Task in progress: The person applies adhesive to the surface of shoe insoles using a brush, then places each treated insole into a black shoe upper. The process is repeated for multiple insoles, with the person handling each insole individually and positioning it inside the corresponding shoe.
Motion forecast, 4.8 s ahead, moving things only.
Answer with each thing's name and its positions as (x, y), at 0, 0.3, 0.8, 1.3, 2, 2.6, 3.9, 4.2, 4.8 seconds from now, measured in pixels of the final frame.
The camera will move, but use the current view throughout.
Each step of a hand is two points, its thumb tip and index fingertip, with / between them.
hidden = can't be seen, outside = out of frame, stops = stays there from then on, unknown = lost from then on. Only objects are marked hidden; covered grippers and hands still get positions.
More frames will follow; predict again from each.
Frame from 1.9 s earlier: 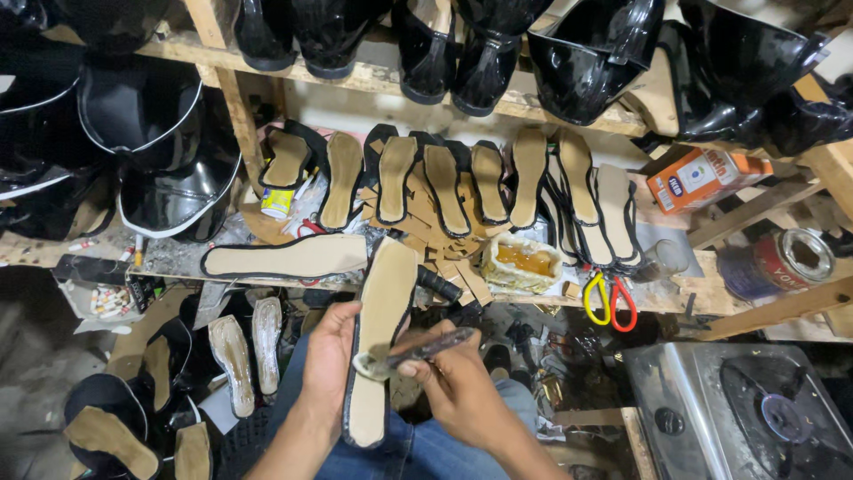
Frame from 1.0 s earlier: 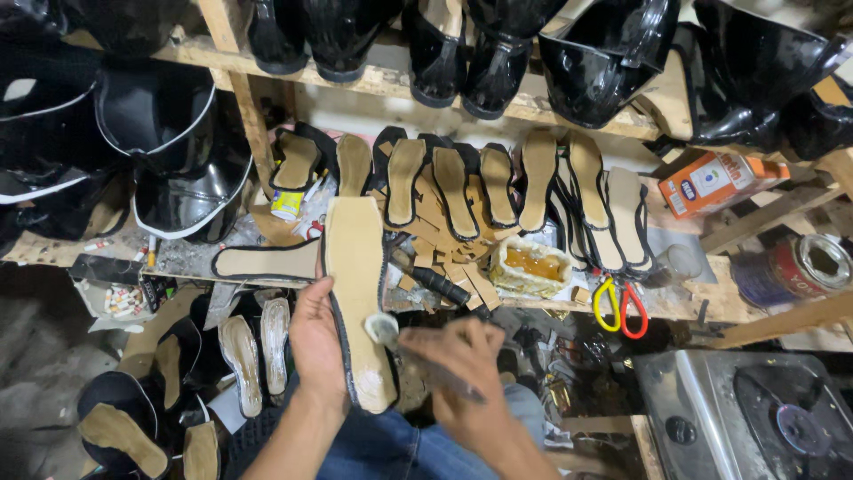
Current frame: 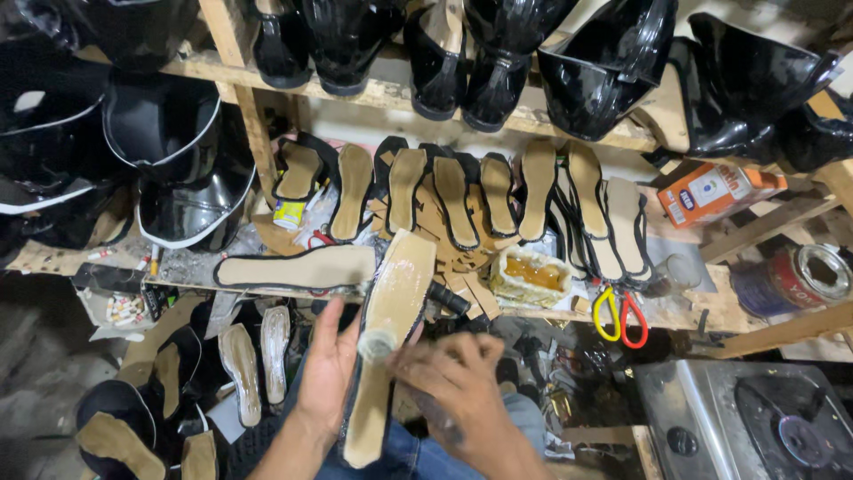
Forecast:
glue brush: (411, 387) (449, 335) (435, 342) (403, 374) (457, 343) (704, 269) (634, 255) (564, 262) (609, 276)
tan insole with black edging: (386, 347) (390, 363) (369, 352) (375, 342) (369, 307) (653, 228) (626, 206) stops
tan insole with black edging: (296, 271) (296, 271) (296, 271) (296, 271) (296, 271) (296, 271) (267, 267) (286, 275) (373, 325)
left hand: (334, 303)/(402, 295) (370, 339)/(408, 316) (354, 331)/(373, 296) (344, 318)/(377, 299) (348, 310)/(316, 278) (270, 340)/(280, 323) (298, 283)/(294, 243) (296, 292)/(304, 263) (361, 337)/(361, 310)
right hand: (417, 391)/(397, 367) (433, 342)/(429, 324) (442, 352)/(423, 333) (414, 390)/(387, 369) (434, 396)/(459, 324) (662, 280)/(720, 258) (656, 235)/(639, 244) (563, 272)/(569, 273) (594, 272)/(585, 291)

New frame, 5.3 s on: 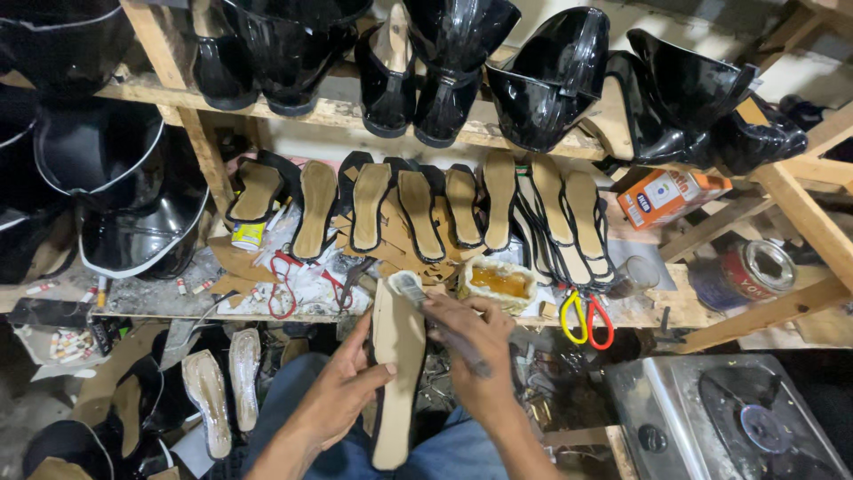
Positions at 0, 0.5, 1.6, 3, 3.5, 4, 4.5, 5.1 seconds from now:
glue brush: (443, 327) (453, 341) (413, 369) (440, 338) (517, 267) (469, 302) (430, 305) (430, 371)
tan insole with black edging: (396, 371) (389, 328) (364, 371) (371, 330) (350, 323) (366, 312) (376, 318) (342, 303)
left hand: (391, 369)/(376, 309) (379, 362)/(380, 318) (333, 353)/(349, 303) (363, 349)/(347, 299) (348, 359)/(341, 321) (368, 358)/(352, 312) (371, 371)/(363, 315) (345, 353)/(337, 303)
right hand: (443, 339)/(435, 311) (457, 345)/(431, 347) (418, 378)/(403, 371) (442, 346)/(428, 326) (510, 272)/(517, 277) (473, 315)/(459, 302) (436, 317)/(417, 298) (436, 392)/(422, 382)

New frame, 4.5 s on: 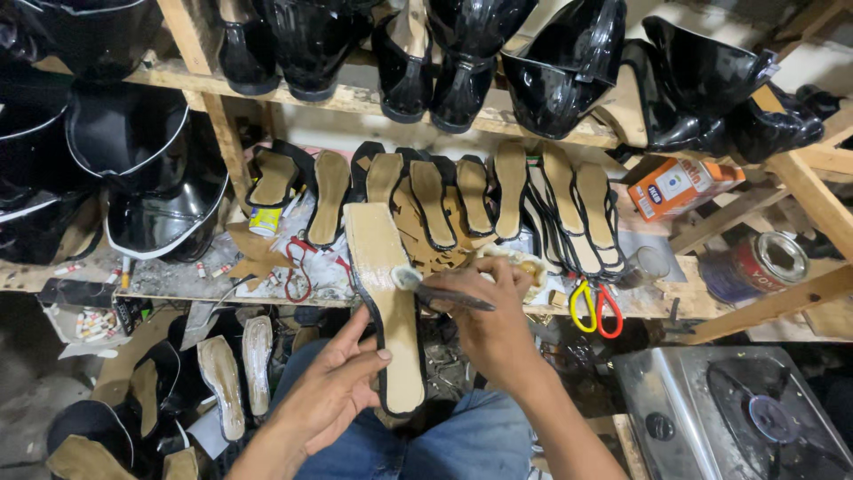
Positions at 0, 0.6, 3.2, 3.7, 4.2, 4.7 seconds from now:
glue brush: (443, 292) (441, 357) (694, 220) (556, 304) hidden hidden
tan insole with black edging: (386, 307) (354, 292) (634, 225) stops
left hand: (384, 356)/(375, 302) (358, 338)/(350, 290) (269, 329)/(271, 323) (218, 392)/(226, 376) (198, 385)/(202, 372) (199, 351)/(208, 335)
right hand: (448, 304)/(430, 284) (448, 377)/(434, 367) (679, 205)/(706, 195) (572, 272)/(566, 269) (511, 313)/(506, 309) (479, 324)/(474, 319)

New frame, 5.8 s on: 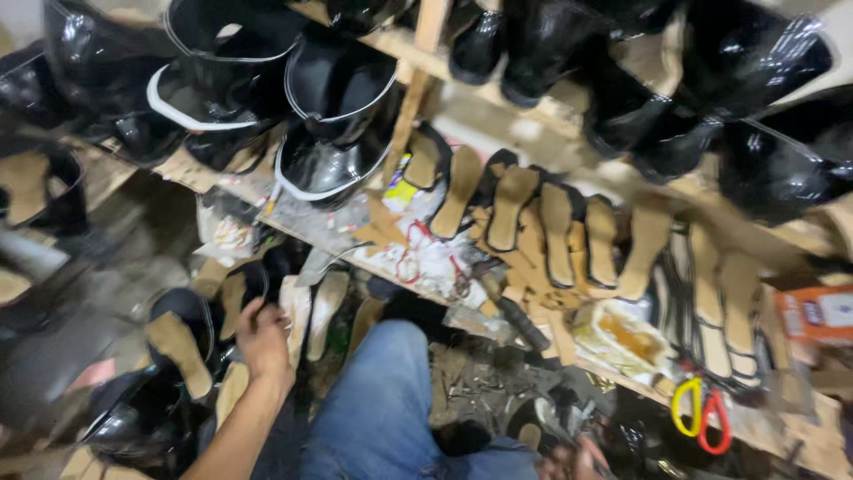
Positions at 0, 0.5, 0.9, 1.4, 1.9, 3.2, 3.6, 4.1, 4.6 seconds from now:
glue brush: (560, 429) (589, 405) (612, 451) outside outside (576, 477) outside (567, 472) outside
stack of tan insoles: (704, 327) (704, 327) (704, 327) (704, 327) (704, 327) (685, 296) (700, 298) (709, 298) (738, 339)
left hand: (270, 298)/(260, 285) (180, 429)/(172, 422) (170, 394)/(149, 393) (369, 336)/(359, 310) (453, 342)/(449, 300) (724, 345)/(633, 282) (747, 325)/(691, 295) (744, 303)/(692, 264) (752, 351)/(722, 312)

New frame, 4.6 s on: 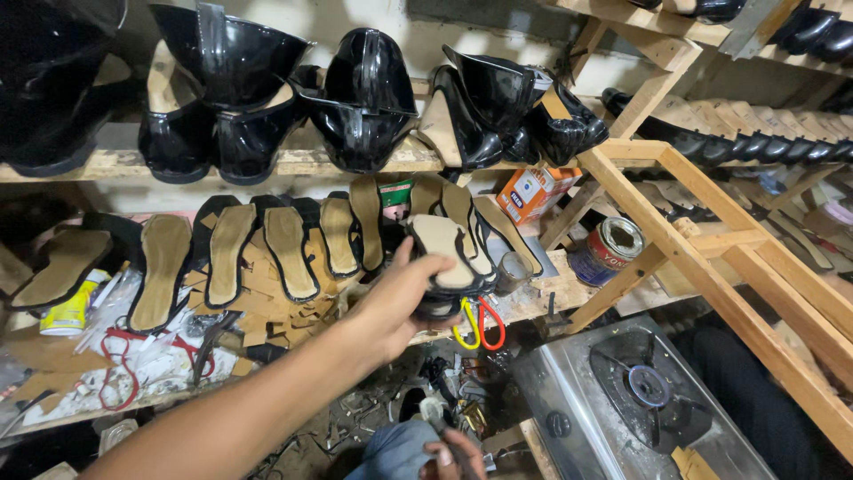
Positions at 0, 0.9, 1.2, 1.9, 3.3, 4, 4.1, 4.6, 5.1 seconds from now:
glue brush: (449, 437) (277, 372) (324, 378) (373, 402) (436, 278) (453, 293) (434, 302) (351, 350) (328, 341)
stack of tan insoles: (443, 260) (185, 419) (176, 384) (80, 392) (36, 385) stops
tan insole with black edging: hidden hidden hidden hidden (121, 423) (224, 437) (233, 430) (242, 433) (246, 453)
left hand: (444, 266)/(430, 244) (211, 429)/(204, 396) (209, 402)/(194, 325) (113, 405)/(153, 342) (127, 428)/(118, 407) (214, 442)/(233, 377) (226, 438)/(243, 367) (233, 450)/(248, 363) (233, 450)/(270, 381)
right hand: (443, 430)/(453, 411) (291, 402)/(328, 343) (318, 399)/(362, 344) (364, 419)/(391, 375) (419, 291)/(429, 288) (437, 291)/(441, 303) (423, 302)/(421, 313) (334, 355)/(330, 344) (312, 355)/(307, 346)

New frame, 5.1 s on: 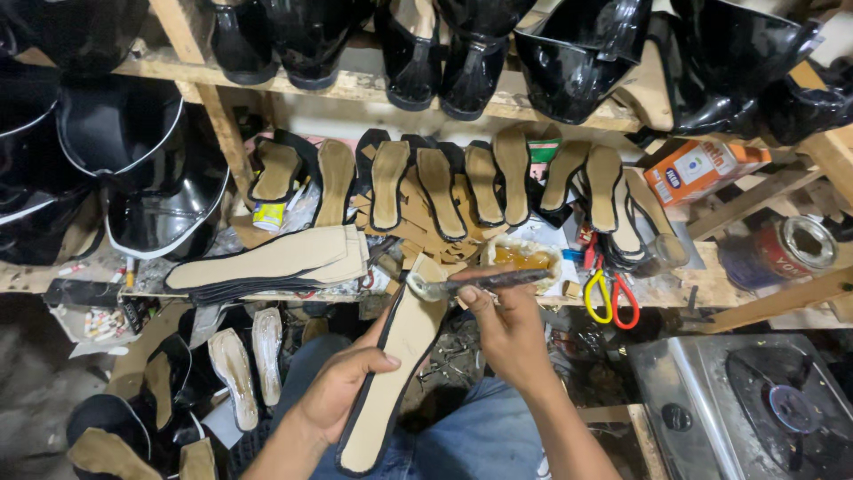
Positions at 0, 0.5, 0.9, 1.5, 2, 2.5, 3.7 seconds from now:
glue brush: (480, 283) (477, 302) (473, 307) (418, 343) (460, 358) (415, 359) (451, 329)
tan insole with black edging: (395, 363) (380, 352) (381, 350) (382, 336) (337, 312) (356, 312) (300, 283)
left hand: (388, 357)/(414, 306) (356, 314)/(392, 294) (354, 316)/(387, 285) (352, 309)/(383, 299) (308, 298)/(312, 251) (316, 300)/(327, 245) (265, 282)/(250, 229)
right hand: (465, 293)/(459, 283) (462, 320)/(455, 307) (451, 320)/(448, 306) (411, 359)/(403, 350) (437, 375)/(423, 362) (415, 367)/(406, 354) (448, 349)/(432, 313)

